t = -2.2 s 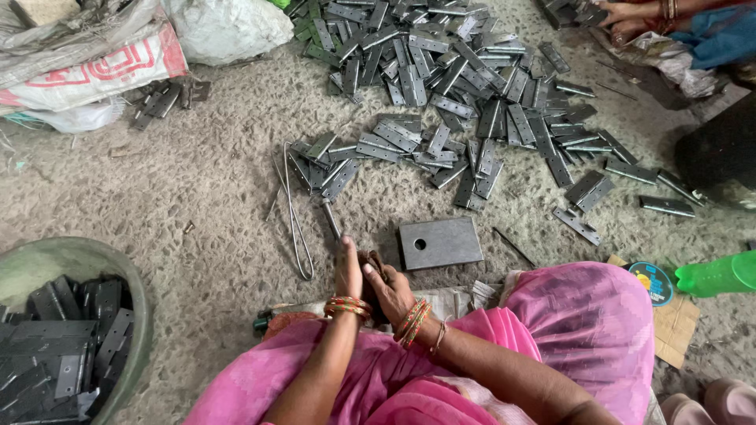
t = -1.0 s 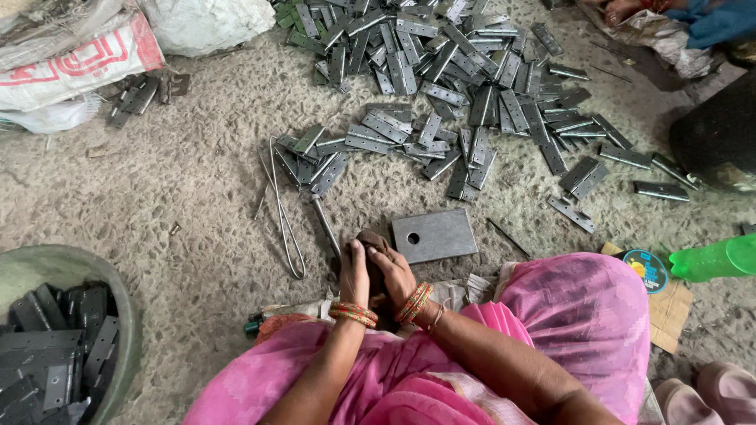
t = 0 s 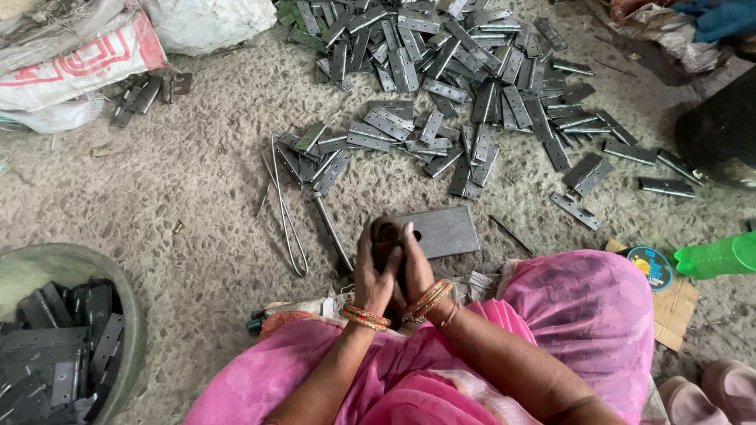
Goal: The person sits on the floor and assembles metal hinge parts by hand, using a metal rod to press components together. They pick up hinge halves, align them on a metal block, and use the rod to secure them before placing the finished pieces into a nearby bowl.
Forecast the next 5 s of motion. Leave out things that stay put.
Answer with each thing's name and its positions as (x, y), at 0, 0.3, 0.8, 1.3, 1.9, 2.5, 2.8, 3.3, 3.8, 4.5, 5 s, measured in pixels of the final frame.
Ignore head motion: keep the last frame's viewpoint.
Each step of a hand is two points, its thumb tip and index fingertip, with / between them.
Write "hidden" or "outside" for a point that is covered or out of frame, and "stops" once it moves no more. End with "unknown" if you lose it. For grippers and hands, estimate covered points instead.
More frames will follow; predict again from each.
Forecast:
brown cloth rag: (386, 240) (353, 254) (341, 269) (395, 248) (418, 248) (722, 276) (704, 312) (680, 313) (741, 358) stops
left hand: (392, 247)/(364, 219) (365, 245)/(358, 239) (314, 235)/(326, 236) (385, 256)/(384, 241) (427, 273)/(419, 267) (398, 257)/(408, 267) (402, 263)/(409, 273) (411, 266)/(412, 275) (421, 276)/(414, 279) (424, 288)/(412, 282) (425, 293)/(412, 286)
right hand: (413, 226)/(381, 227) (375, 249)/(343, 263) (369, 278)/(356, 265) (398, 251)/(397, 234) (430, 236)/(424, 236) outside (726, 290)/(730, 289) (696, 307)/(728, 335) (613, 341)/(594, 298) (524, 406)/(506, 395) (556, 422)/(538, 396)

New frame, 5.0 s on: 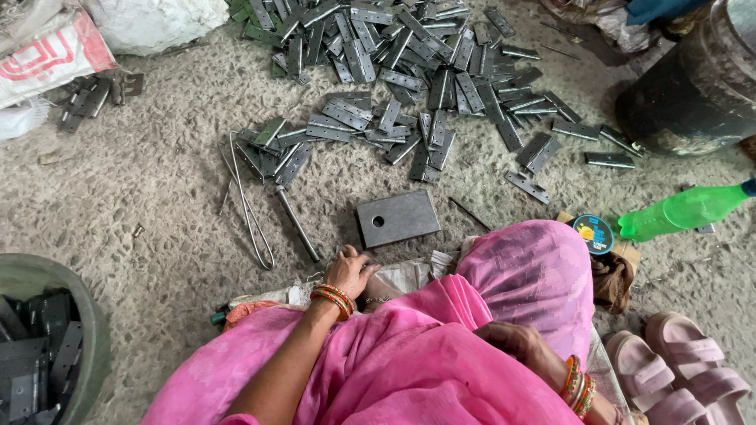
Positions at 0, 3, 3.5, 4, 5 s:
left hand: (378, 267)/(366, 262) (351, 281)/(336, 278) (352, 281)/(334, 275) (358, 278)/(346, 268) (370, 245)/(364, 239)

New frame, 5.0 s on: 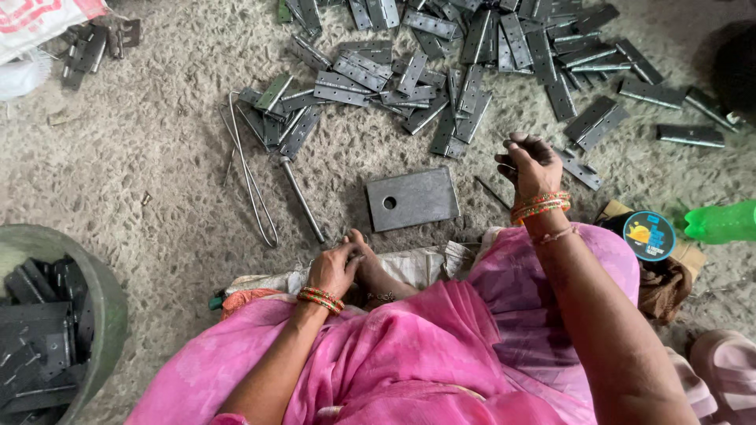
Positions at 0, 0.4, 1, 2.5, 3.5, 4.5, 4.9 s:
steel hinge: (446, 136) (446, 136) (453, 132) (420, 178) (438, 191) (438, 191) (425, 192)
steel hinge: (472, 117) (472, 117) (472, 117) (472, 117) (468, 123) (359, 141) (382, 182)
left hand: (362, 256)/(357, 247) (398, 211)/(396, 201) (478, 132)/(460, 113) (430, 178)/(435, 183) (482, 107)/(488, 88) (404, 154)/(395, 151) (401, 191)/(389, 178)
right hand: (512, 146)/(514, 137) (532, 115)/(533, 110) (547, 98)/(548, 92) (540, 98)/(542, 91) (547, 90)/(549, 83) (458, 143)/(458, 137) (446, 196)/(448, 185)

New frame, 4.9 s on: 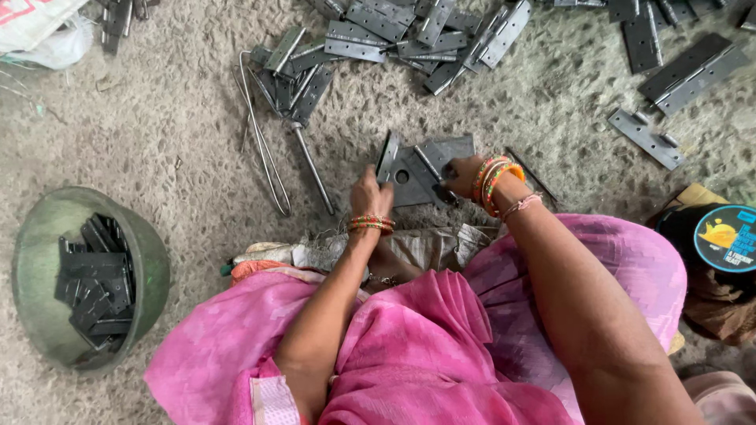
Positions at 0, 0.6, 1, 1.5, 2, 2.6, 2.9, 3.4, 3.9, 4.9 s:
steel hinge: (431, 172) (427, 159) (458, 184) hidden hidden hidden hidden hidden hidden hidden
steel hinge: (387, 157) (446, 156) (435, 159) (438, 170) (444, 166) (451, 157) (462, 147) (468, 144) (462, 152) (466, 180)
steel hinge: (444, 76) (444, 76) (444, 76) (444, 76) (444, 76) (444, 76) (444, 76) (451, 77) (411, 120) (428, 160)
left hand: (386, 179)/(373, 163) (449, 179)/(430, 170) (431, 173)/(430, 164) (440, 189)/(427, 172) (443, 189)/(421, 165) (435, 147)/(426, 128) (455, 87)/(446, 64) (468, 84)/(457, 51) (425, 113)/(419, 114) (451, 176)/(430, 163)
right hand: (439, 187)/(448, 170) (432, 152)/(447, 154) (434, 159)/(434, 153) (441, 163)/(444, 141) (450, 162)/(454, 144) (454, 148)/(466, 127) (462, 126)/(469, 110) (472, 121)/(473, 106) (469, 126)/(467, 116) (450, 133)/(465, 126)

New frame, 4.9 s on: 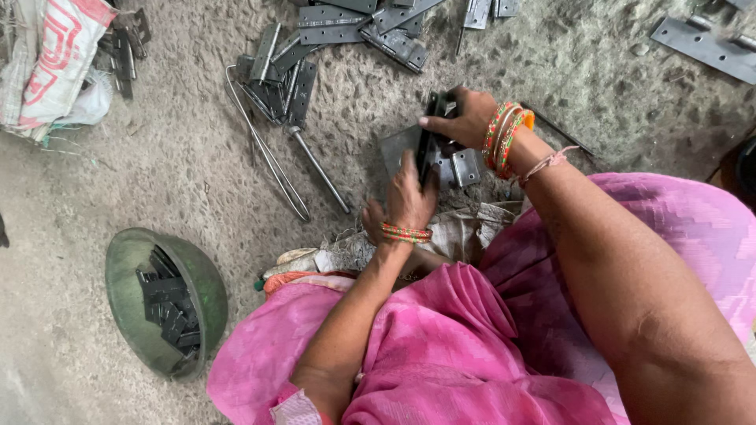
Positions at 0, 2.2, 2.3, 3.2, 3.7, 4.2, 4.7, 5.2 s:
steel hinge: (430, 139) (460, 153) (460, 153) (460, 153) (460, 153) (460, 153) hidden hidden
steel hinge: (506, 7) hidden (484, 20) (423, 130) (411, 144) (403, 159) (432, 150) (424, 164)
right hand: (422, 123)/(444, 105) outside (524, 4)/outside (414, 118)/(436, 90) (408, 137)/(409, 127) (420, 116)/(426, 97) (431, 105)/(445, 90) (421, 114)/(454, 126)

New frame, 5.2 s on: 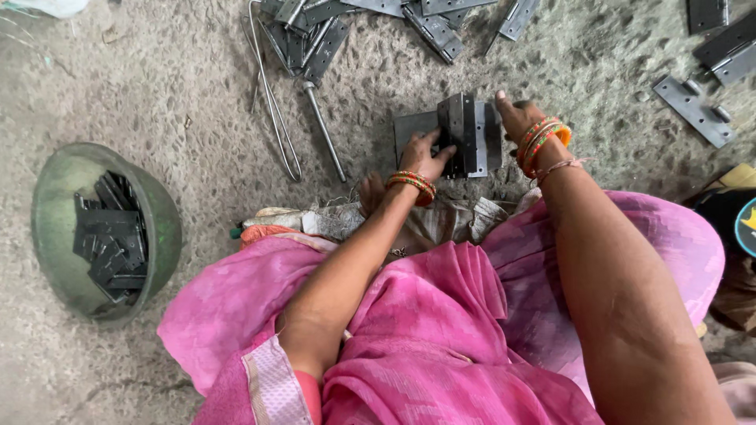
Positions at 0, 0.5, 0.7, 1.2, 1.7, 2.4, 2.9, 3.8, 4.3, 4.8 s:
metal rod hammer: (326, 131) (326, 131) (326, 131) (326, 131) (326, 131) (326, 131) (319, 123) (344, 86) (449, 127) (442, 134)
steel hinge: (465, 136) (488, 159) (486, 162) (458, 180) (432, 152) (415, 143) (398, 152) (410, 155) stops
left hand: (462, 141)/(444, 117) (475, 165)/(479, 136) (477, 171)/(473, 145) (463, 187)/(452, 170) (425, 165)/(417, 136) (368, 159)/(355, 133) (308, 164)/(287, 158) (273, 200)/(279, 177) (366, 212)/(362, 192) (370, 197)/(366, 179)
right hand: (487, 83)/(502, 108) (461, 136)/(497, 151) (464, 144)/(508, 152) (438, 172)/(477, 163) (415, 171)/(428, 130) (392, 155)/(399, 129) (376, 156)/(388, 130) (389, 161)/(401, 134) stops

